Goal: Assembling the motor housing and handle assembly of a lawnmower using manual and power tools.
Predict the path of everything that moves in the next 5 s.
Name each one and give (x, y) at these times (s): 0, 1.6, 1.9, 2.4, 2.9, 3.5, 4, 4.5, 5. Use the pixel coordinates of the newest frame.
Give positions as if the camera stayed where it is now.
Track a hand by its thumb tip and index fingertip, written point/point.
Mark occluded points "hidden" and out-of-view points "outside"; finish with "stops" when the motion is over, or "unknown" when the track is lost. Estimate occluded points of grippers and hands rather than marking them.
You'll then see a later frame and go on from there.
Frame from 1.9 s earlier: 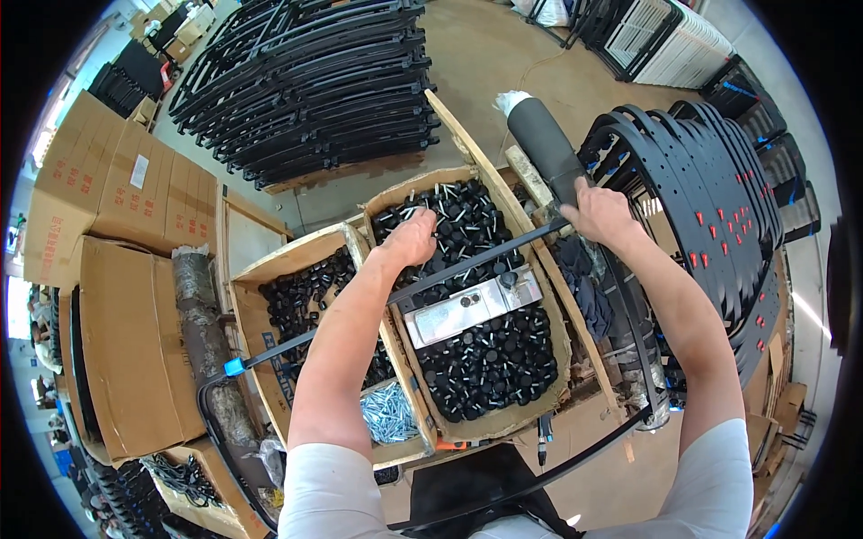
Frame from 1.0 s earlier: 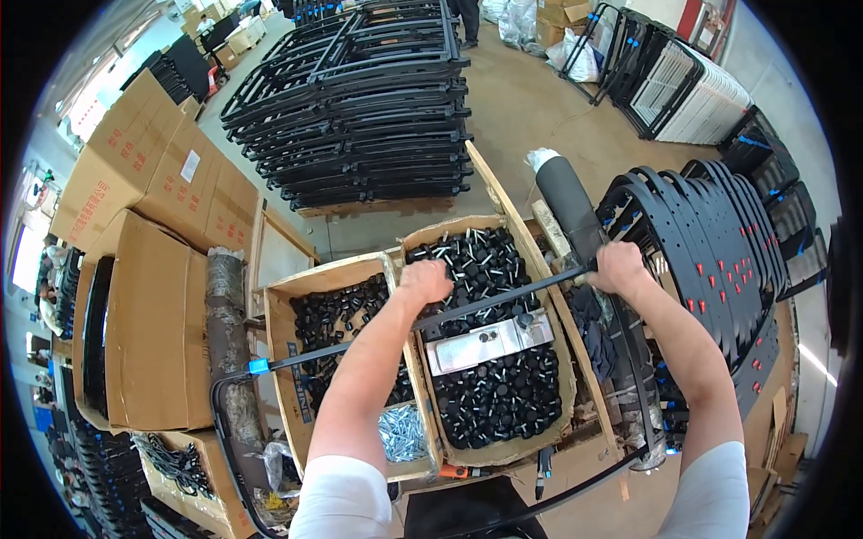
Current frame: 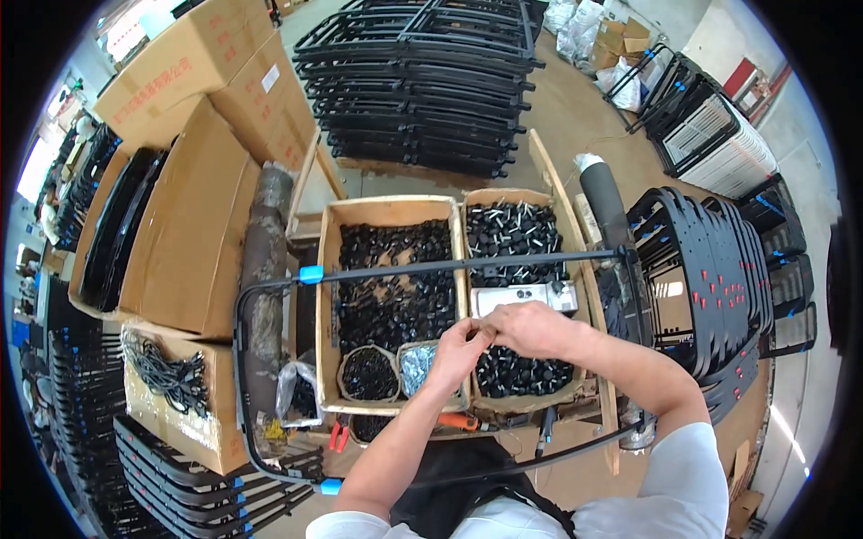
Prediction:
black round knob with threaded stud: (479, 331) (481, 477) hidden hidden hidden hidden hidden hidden hidden
left hand: (488, 333)/(488, 331) (482, 487)/(484, 470) (490, 492)/(499, 476) (488, 482)/(499, 470) (503, 480)/(506, 471) (505, 477)/(513, 468) (500, 479)/(503, 463) (510, 479)/(508, 463) (497, 483)/(508, 462)
right hand: (498, 338)/(489, 320) (456, 223)/(457, 222) (452, 240)/(456, 230) (452, 246)/(478, 237) (482, 261)/(486, 245) (495, 242)/(497, 235) (488, 245)/(490, 237) (494, 241)/(495, 237) (488, 248)/(491, 241)

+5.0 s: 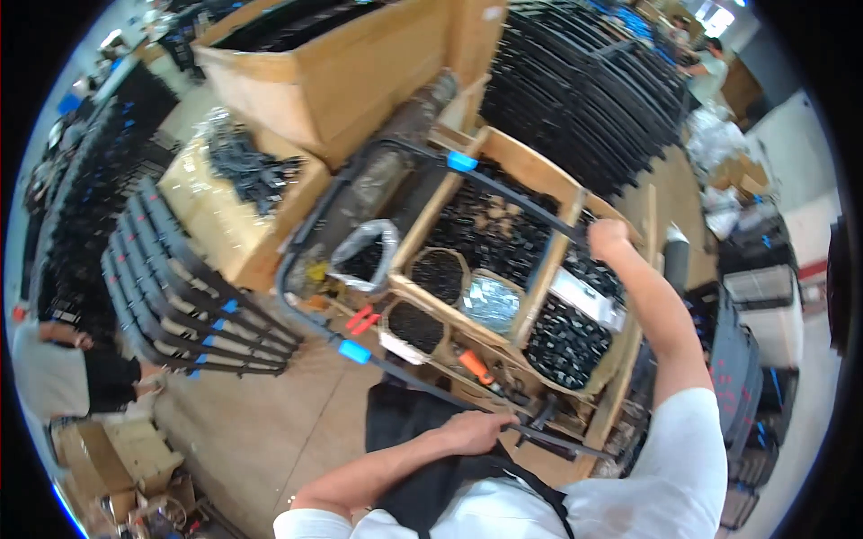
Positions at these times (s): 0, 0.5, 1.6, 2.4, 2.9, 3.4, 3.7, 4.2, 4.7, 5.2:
black power cord: hidden hidden (218, 142) (392, 325) (397, 323) (397, 322) (383, 329) (379, 368) (366, 406) (373, 482)
left hand: (498, 434)/(514, 420) (506, 426)/(525, 403) (203, 116)/(216, 121) (382, 343)/(376, 338) (387, 347)/(376, 343) (388, 343)/(379, 339) (373, 353)/(373, 352) (386, 361)/(378, 376) (354, 429)/(348, 440) (295, 429)/(288, 389)
right hand: (590, 239)/(593, 236) (572, 220)/(582, 218) (519, 438)/(536, 427) (529, 436)/(533, 431) (521, 429)/(526, 424) (507, 418)/(521, 414) (484, 386)/(503, 392) (501, 286)/(491, 283) (560, 307)/(555, 302) (418, 419)/(391, 422)

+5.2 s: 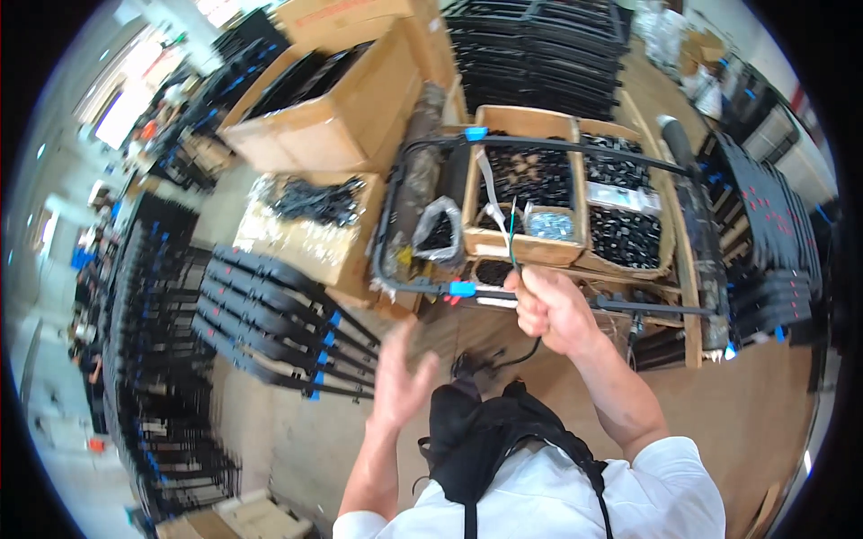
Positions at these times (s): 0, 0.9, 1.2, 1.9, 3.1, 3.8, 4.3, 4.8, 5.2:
black power cord: (519, 354) (454, 360) (429, 343) (424, 348) (415, 331) (412, 341) (417, 325) (410, 327) (410, 303)
left hand: (433, 364)/(418, 325) (446, 328)/(450, 334) (420, 319)/(425, 321) (417, 310)/(428, 316) (413, 305)/(420, 313) (418, 356)/(421, 360) (414, 342)/(425, 349) (407, 351)/(416, 348) (410, 313)/(419, 317)
right hand: (530, 269)/(512, 287) (453, 374)/(461, 368) (435, 331)/(432, 351) (424, 323)/(418, 338) (419, 322)/(411, 331) (409, 312)/(410, 323) (414, 276)/(427, 289) (425, 253)/(429, 269) (436, 206)/(428, 218)

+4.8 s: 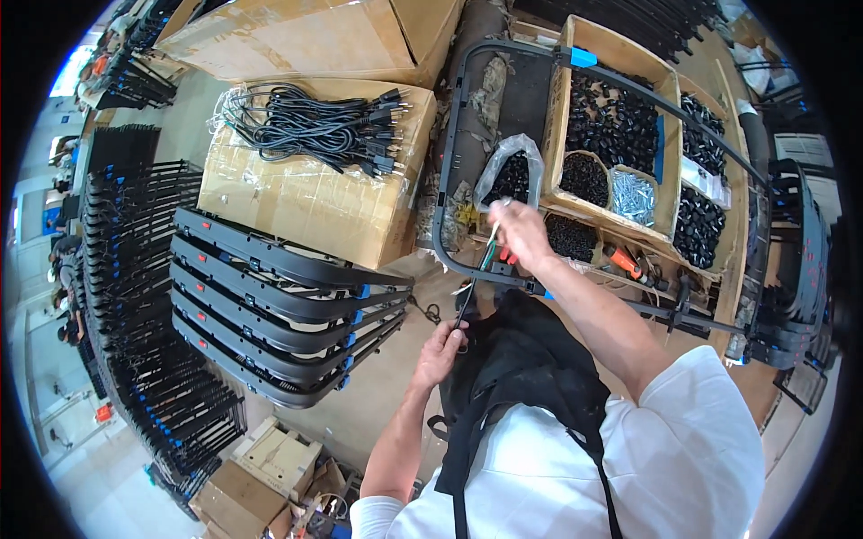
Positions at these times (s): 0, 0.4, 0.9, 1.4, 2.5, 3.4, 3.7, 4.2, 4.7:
black power cord: (465, 305) (474, 284) (478, 267) (485, 263) (491, 264) (479, 288) (474, 294) (468, 289) (469, 281)
small black cord clip: hidden hidden hidden hidden (519, 174) (489, 285) (480, 282) (463, 284) (472, 280)
left hand: (460, 330)/(467, 323) (468, 289)/(476, 291) (476, 282)/(483, 285) (479, 280)/(485, 284) (485, 277)/(491, 278) (476, 275)/(476, 277) (476, 273)/(478, 278) (470, 288)/(472, 284) (468, 287)/(472, 279)
right hand: (491, 210)/(492, 229) (521, 154)/(503, 164) (467, 199)/(478, 213) (521, 183)/(515, 182) (524, 179)/(520, 177) (496, 287)/(490, 285) (485, 275)/(475, 272) (472, 291)/(460, 281) (483, 285)/(479, 274)

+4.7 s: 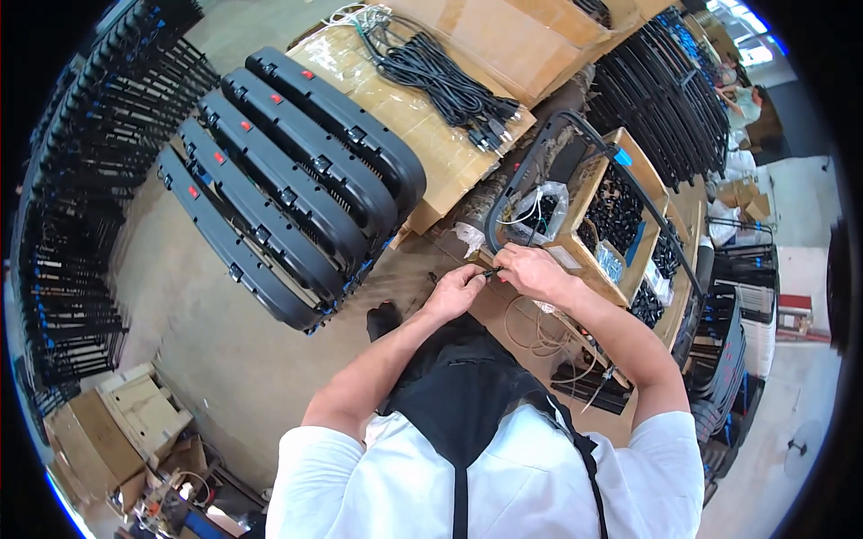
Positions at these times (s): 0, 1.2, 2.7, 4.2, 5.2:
black power cord: (488, 272) (480, 278) (462, 294) (460, 279) (482, 265)
red-handled pliers: (521, 262) (521, 262) (495, 307) (485, 297) (516, 265)
left hand: (483, 278)/(484, 274) (479, 283)/(478, 290) (480, 281)/(480, 290) (524, 240)/(508, 234) (532, 217)/(523, 204)
right hand: (505, 278)/(504, 268) (490, 291)/(487, 278) (479, 333)/(500, 305) (458, 313)/(497, 287) (491, 277)/(492, 273)

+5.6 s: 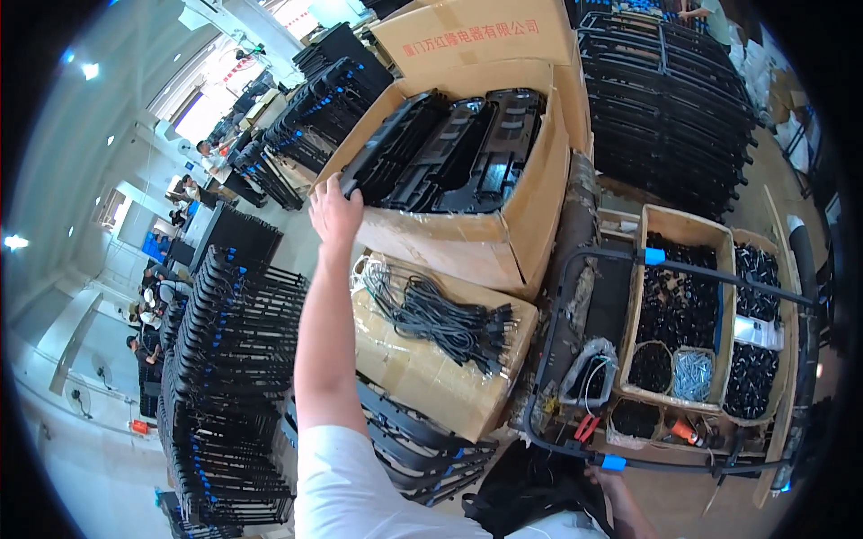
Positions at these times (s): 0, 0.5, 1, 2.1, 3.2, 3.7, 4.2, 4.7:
black vented plastic motor cover: (391, 141) (377, 107) (616, 276) (579, 351) (578, 335) stops
orange power screwdriver: (685, 431) (685, 431) (685, 431) (685, 431) (682, 429) (699, 460) (683, 497) (727, 497)
handful of small black screws: hidden hidden hidden hidden hidden (640, 425) (648, 426) (671, 414)
left hand: (361, 192)/(346, 176) (328, 156)/(326, 148) (609, 419)/(621, 397) (537, 410)/(528, 391) (617, 431)/(627, 430) (641, 428)/(637, 428) (658, 419)/(657, 426) (683, 404)/(682, 414)
right hand: (592, 459)/(593, 460) (595, 433)/(594, 421) (637, 274)/(632, 250) (581, 369)/(593, 349) (670, 422)/(665, 425) (698, 452)/(695, 448) (673, 496)/(672, 485) (721, 491)/(737, 475)

